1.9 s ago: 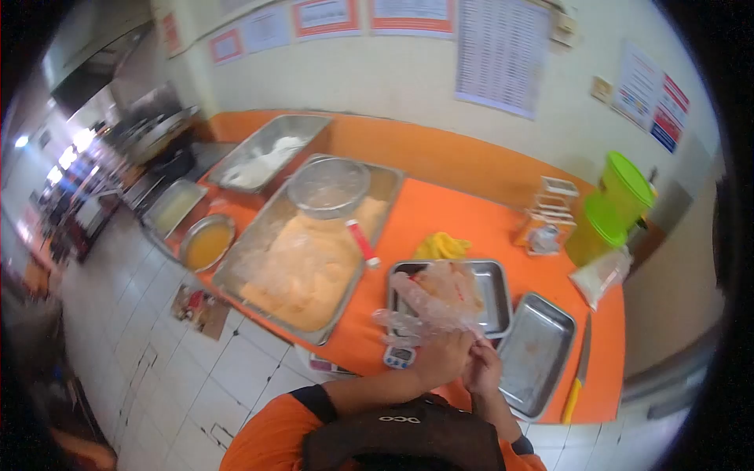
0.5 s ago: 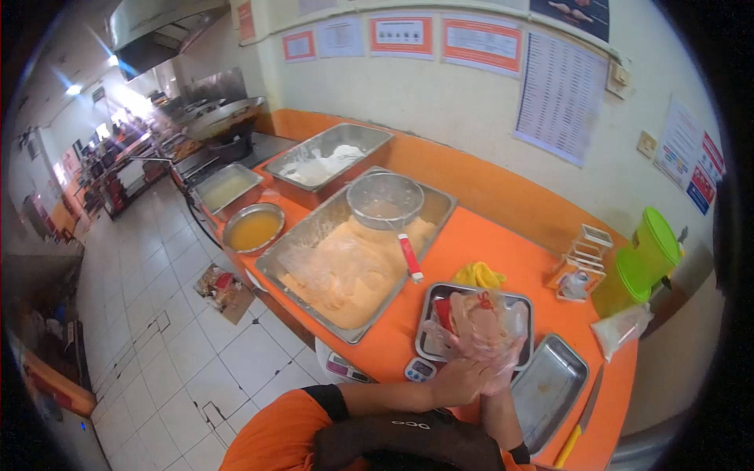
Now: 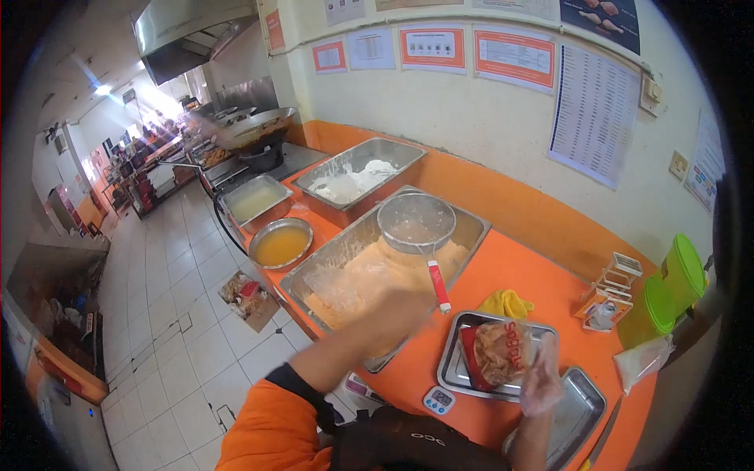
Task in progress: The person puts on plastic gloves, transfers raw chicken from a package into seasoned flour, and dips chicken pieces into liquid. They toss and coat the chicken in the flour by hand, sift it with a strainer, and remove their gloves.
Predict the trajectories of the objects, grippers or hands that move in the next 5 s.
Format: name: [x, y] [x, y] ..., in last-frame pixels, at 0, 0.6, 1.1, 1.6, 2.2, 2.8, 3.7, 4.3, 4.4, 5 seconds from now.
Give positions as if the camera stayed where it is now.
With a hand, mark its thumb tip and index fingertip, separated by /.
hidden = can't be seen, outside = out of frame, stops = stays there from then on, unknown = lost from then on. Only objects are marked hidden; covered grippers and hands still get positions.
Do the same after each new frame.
red and clear chicken package: [497, 353] [497, 353] [497, 353] [497, 348] [496, 352] [500, 348] [489, 357] [485, 355] [486, 354] [467, 357]
clear plastic glove: [351, 288] [354, 285] [408, 180] [405, 217] stops
clear plastic glove: [371, 277] [364, 290] [412, 194] [425, 215] stops
raw chicken piece: hidden hidden hidden hidden hidden [542, 328] [377, 318] stops
left hand: [425, 322]/[427, 311] [355, 259]/[349, 264] [413, 191]/[410, 189] [365, 292]/[363, 280] [353, 312]/[345, 308] [353, 311]/[345, 308] [339, 295]/[330, 281] [343, 295]/[336, 285] [342, 295]/[336, 286] [345, 296]/[343, 292]
right hand: [550, 363]/[558, 337] [563, 382]/[572, 360] [556, 331]/[560, 326] [513, 337]/[518, 334] [526, 349]/[529, 336] [550, 326]/[545, 313] [515, 372]/[518, 363] [514, 361]/[516, 354] [513, 359]/[515, 349] [485, 366]/[481, 357]

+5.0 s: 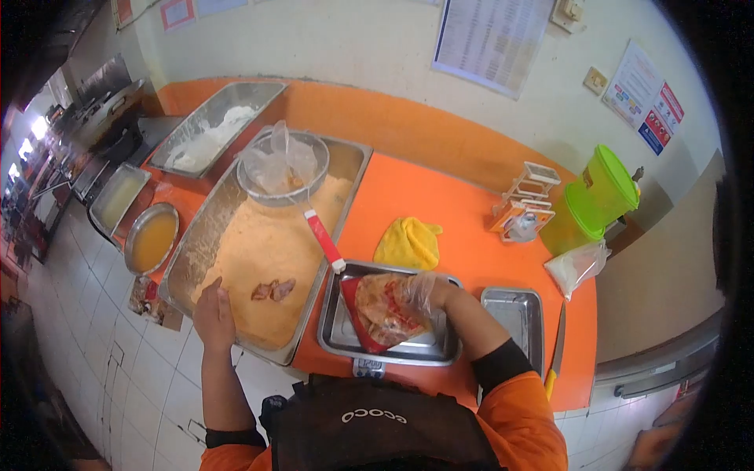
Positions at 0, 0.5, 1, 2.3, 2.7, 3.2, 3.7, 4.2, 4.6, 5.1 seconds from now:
red and clear chicken package: [383, 310] [386, 310] [396, 300] [394, 307] [404, 295] [392, 292] stops
raw chicken pieces: hidden hidden hidden hidden hidden hidden [440, 263] [425, 225] [251, 303] [251, 303]
left hand: [220, 289]/[219, 281] [372, 347]/[363, 327] [391, 311]/[379, 292] [277, 460]/[273, 459] [271, 448]/[267, 446] unknown
right hand: [407, 311]/[399, 302] [410, 305]/[408, 300] [410, 298]/[417, 293] [374, 217]/[375, 217] [434, 290]/[431, 280] [414, 285]/[420, 277] [452, 270]/[449, 266] [423, 237]/[432, 193] [338, 228]/[340, 211] [423, 293]/[419, 284]

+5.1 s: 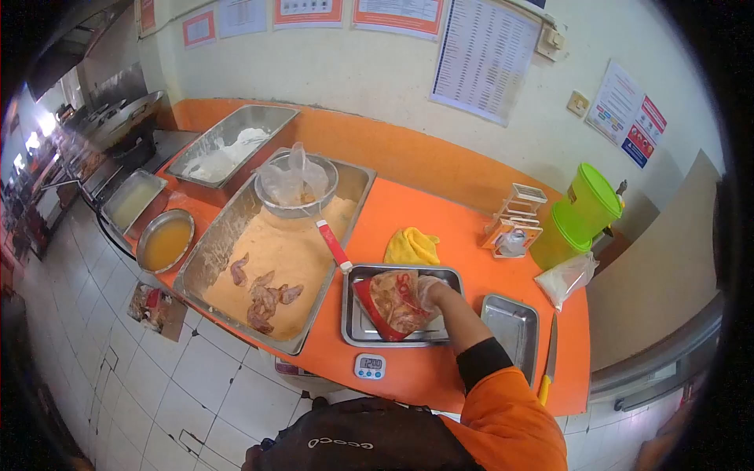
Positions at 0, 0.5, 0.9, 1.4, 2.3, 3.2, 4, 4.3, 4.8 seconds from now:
right hand: [420, 303]/[417, 296] [438, 277]/[431, 265] [427, 300]/[426, 298] [442, 303]/[436, 300] [419, 305]/[419, 303] [422, 292]/[429, 292] [458, 243]/[444, 234] [494, 252]/[489, 247] [448, 292]/[446, 277]

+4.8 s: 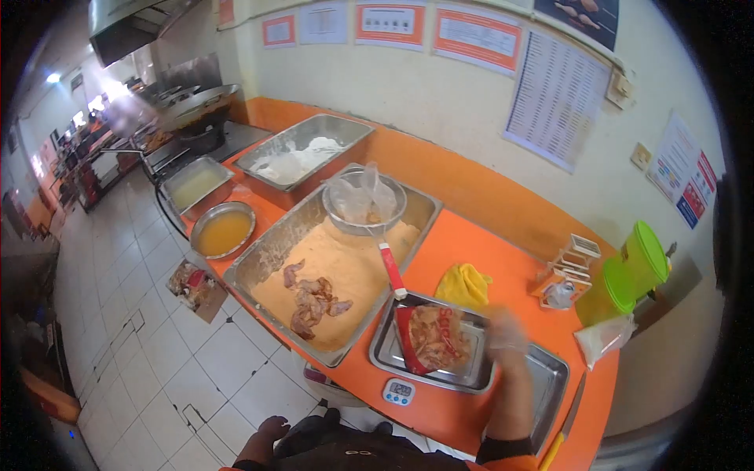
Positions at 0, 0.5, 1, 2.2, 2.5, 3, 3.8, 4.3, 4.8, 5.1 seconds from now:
clear plastic glove: [352, 197] [352, 197] [352, 197] [309, 165] [300, 191] [273, 251] [303, 232] [322, 272] [291, 229] [292, 237]
clear plastic glove: [375, 193] [375, 193] [375, 193] [347, 172] [327, 248] [297, 263] stops
left hand: [289, 427]/[286, 423] [232, 384]/[231, 381] [203, 278]/[201, 269] [305, 137]/[302, 133] [305, 168]/[296, 169] [285, 225]/[277, 213] [289, 206]/[293, 200] [307, 265]/[314, 264] [297, 210]/[318, 225] [286, 225]/[310, 229]
right hand: [490, 335]/[492, 319] [454, 375]/[457, 364] [369, 357]/[379, 357] [364, 175]/[373, 177] [338, 203]/[353, 214] [294, 225]/[291, 234] [320, 208]/[327, 222] [310, 209]/[316, 220] [279, 243]/[293, 243] [258, 240]/[264, 242]

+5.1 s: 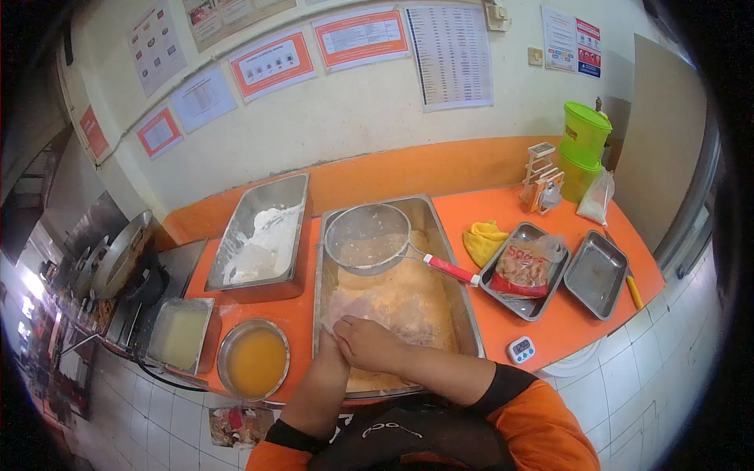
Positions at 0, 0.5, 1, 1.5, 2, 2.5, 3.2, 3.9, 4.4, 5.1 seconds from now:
clear plastic glove: [412, 318] [412, 318] [410, 317] [400, 324] [381, 303] [408, 297] [399, 301] hidden hidden hidden
left hand: [330, 306]/[351, 294] [341, 293]/[361, 285] [337, 296]/[334, 295] [383, 317]/[385, 323] [405, 340]/[398, 335] [419, 351]/[411, 342] [415, 342]/[405, 331] [367, 324]/[364, 319] [378, 366]/[374, 357] [378, 377]/[375, 371]
right hand: [337, 338]/[342, 334] [332, 354]/[335, 350] [377, 338]/[383, 329] [399, 301]/[403, 299] [395, 310]/[395, 306] [408, 282]/[389, 296] [395, 268]/[366, 292] [400, 305]/[413, 283] [399, 355]/[397, 339] [394, 360]/[408, 345]

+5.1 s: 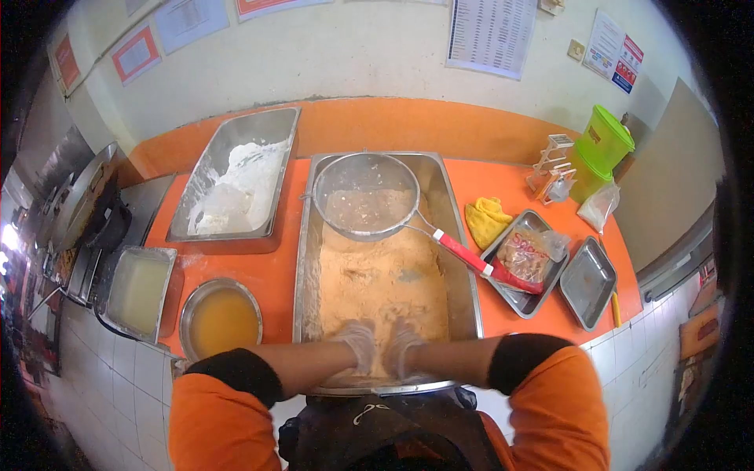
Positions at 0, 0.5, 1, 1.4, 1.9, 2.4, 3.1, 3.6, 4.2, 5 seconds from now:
left hand: [361, 358]/[356, 350] [359, 311]/[358, 294] [360, 291]/[347, 271] [356, 329]/[354, 315] [366, 328]/[366, 316] [355, 318]/[353, 308] [358, 359]/[360, 340] [361, 337]/[358, 304] [369, 352]/[369, 331] [355, 373]/[347, 340]
right hand: [379, 339]/[395, 323] [383, 313]/[391, 283] [379, 267]/[395, 244] [367, 324]/[362, 309] [386, 325]/[389, 303] [373, 322]/[377, 310] [392, 350]/[389, 339] [397, 336]/[397, 321] [395, 332]/[402, 322] [403, 339]/[400, 315]

